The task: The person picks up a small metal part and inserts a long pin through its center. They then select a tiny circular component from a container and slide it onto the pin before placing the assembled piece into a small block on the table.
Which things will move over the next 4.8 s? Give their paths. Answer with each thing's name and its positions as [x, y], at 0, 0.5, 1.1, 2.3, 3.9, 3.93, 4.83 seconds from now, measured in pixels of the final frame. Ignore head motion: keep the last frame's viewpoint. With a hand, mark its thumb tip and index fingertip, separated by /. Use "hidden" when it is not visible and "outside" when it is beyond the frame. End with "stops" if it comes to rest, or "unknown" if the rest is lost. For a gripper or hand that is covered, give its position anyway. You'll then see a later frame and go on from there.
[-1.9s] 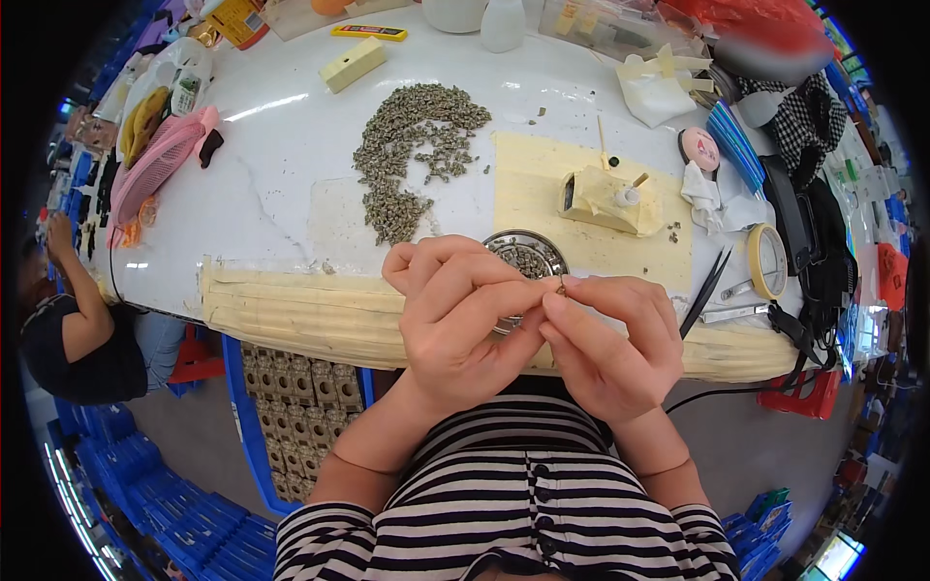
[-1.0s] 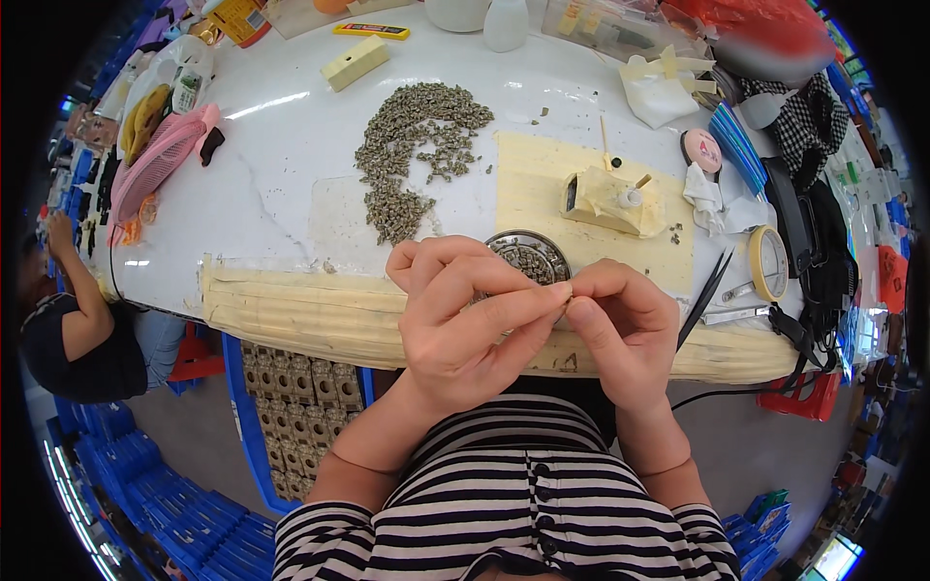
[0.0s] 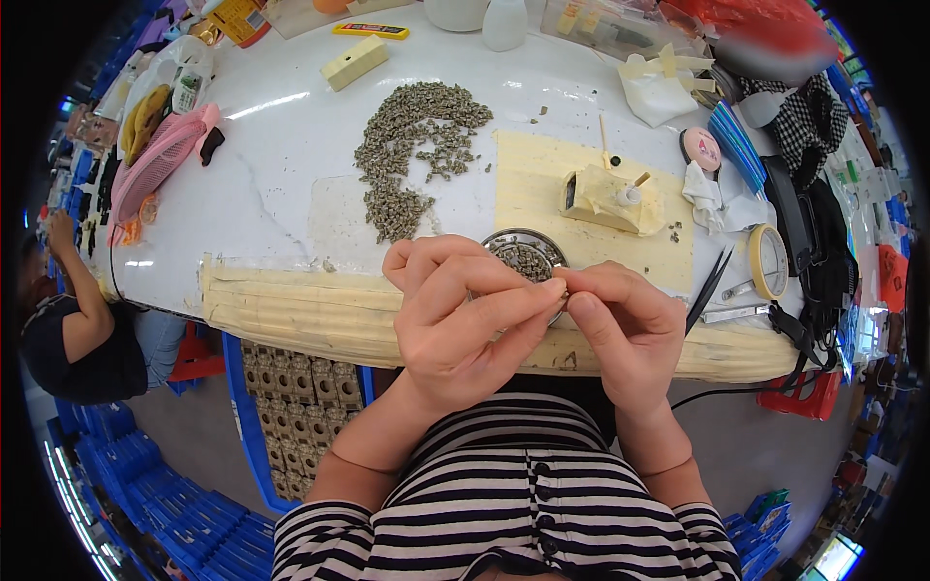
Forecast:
right hand: [563, 305]/[560, 272] [558, 303]/[567, 280] [553, 303]/[564, 276] [552, 311]/[563, 293] [559, 297]/[569, 273] [561, 299]/[569, 275] [550, 308]/[560, 285]

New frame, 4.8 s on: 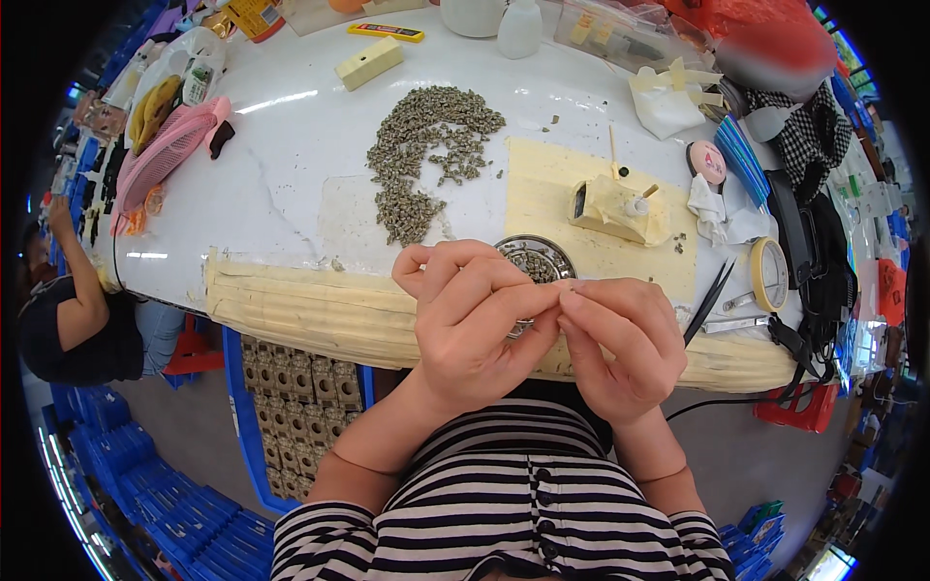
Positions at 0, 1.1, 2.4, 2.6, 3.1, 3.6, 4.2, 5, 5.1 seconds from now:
right hand: [556, 313]/[568, 291] [560, 313]/[570, 291] [566, 311]/[585, 293] [563, 308]/[576, 286] [571, 311]/[582, 293] [564, 309]/[572, 296] [571, 308]/[585, 303] [573, 301]/[582, 296] [571, 302]/[586, 295]

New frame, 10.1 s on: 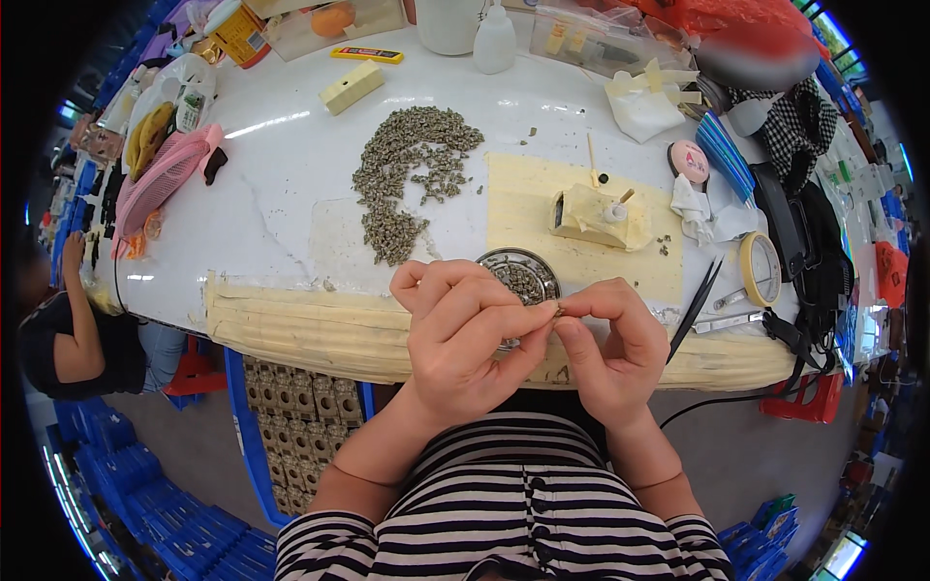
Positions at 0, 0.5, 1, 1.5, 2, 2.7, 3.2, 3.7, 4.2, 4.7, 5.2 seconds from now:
small grey metal part: [559, 309] [549, 303] [560, 309] [548, 305] [551, 306] [511, 289] [489, 248] hidden hidden hidden hidden
small grey metal part: hidden hidden hidden hidden hidden hidden hidden hidden [417, 246] [436, 255] [499, 294]
left hand: [534, 321]/[544, 310] [534, 318]/[537, 309] [537, 321]/[546, 310] [532, 317]/[535, 308] [535, 318]/[539, 309] [493, 301]/[497, 294] [472, 263]/[474, 249] [403, 264]/[394, 252] [403, 258]/[396, 251] [439, 272]/[416, 227] [490, 315]/[470, 276]
right hand: [549, 322]/[563, 310] [545, 321]/[554, 295] [551, 323]/[559, 311] [543, 324]/[552, 300] [548, 323]/[557, 298] [619, 310]/[621, 298] [605, 310]/[607, 299] [609, 306]/[605, 298] [614, 304]/[607, 295] [612, 299]/[608, 291] [529, 308]/[532, 298]

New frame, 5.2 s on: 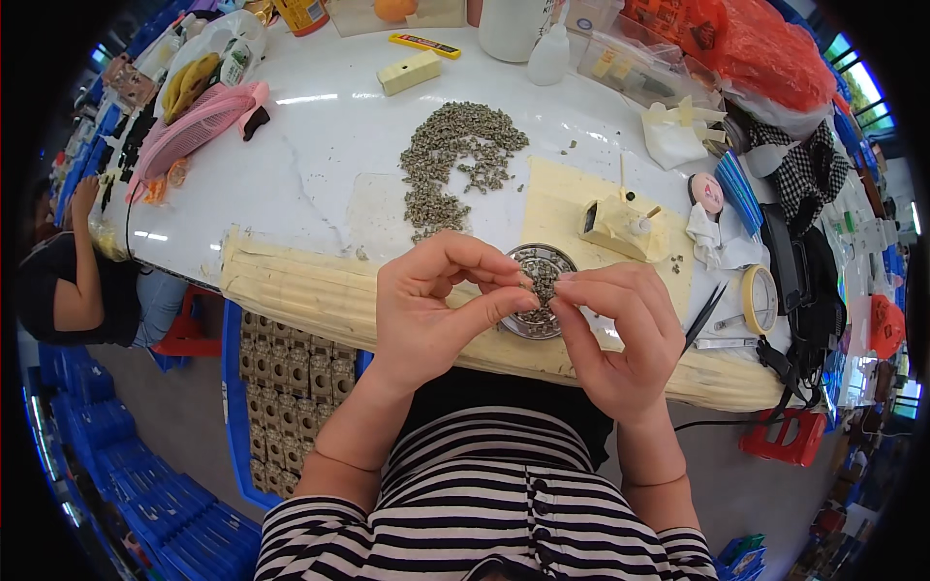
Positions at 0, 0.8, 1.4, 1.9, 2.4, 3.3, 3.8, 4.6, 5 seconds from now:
small grey metal part: [532, 283] [554, 281] [554, 284] [553, 283] [556, 286] [551, 284] [559, 295] stops
left hand: [521, 302]/[508, 262] [536, 293]/[543, 271] [538, 297]/[543, 276] [537, 296]/[543, 277] [539, 297]/[539, 279] [530, 291]/[535, 277] [535, 302]/[540, 285] stops

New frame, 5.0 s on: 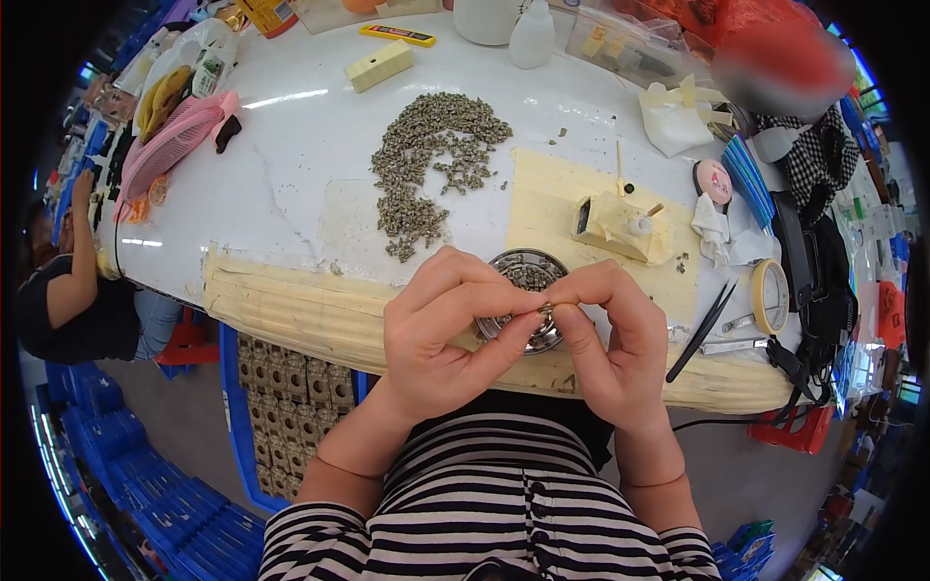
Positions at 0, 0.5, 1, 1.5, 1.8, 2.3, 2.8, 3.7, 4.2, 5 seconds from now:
long pin with wooden handle: [654, 212] [654, 212] [654, 212] [654, 212] [654, 212] [655, 209] [613, 289] [578, 296] [580, 294] [671, 220]
right hand: [552, 309]/[556, 302] [557, 310]/[557, 297] [552, 310]/[557, 303] [546, 309]/[545, 292] [556, 306]/[556, 285] [662, 212]/[674, 201] [624, 283]/[626, 271] [606, 294]/[600, 273] [613, 292]/[608, 273] [688, 218]/[695, 224]

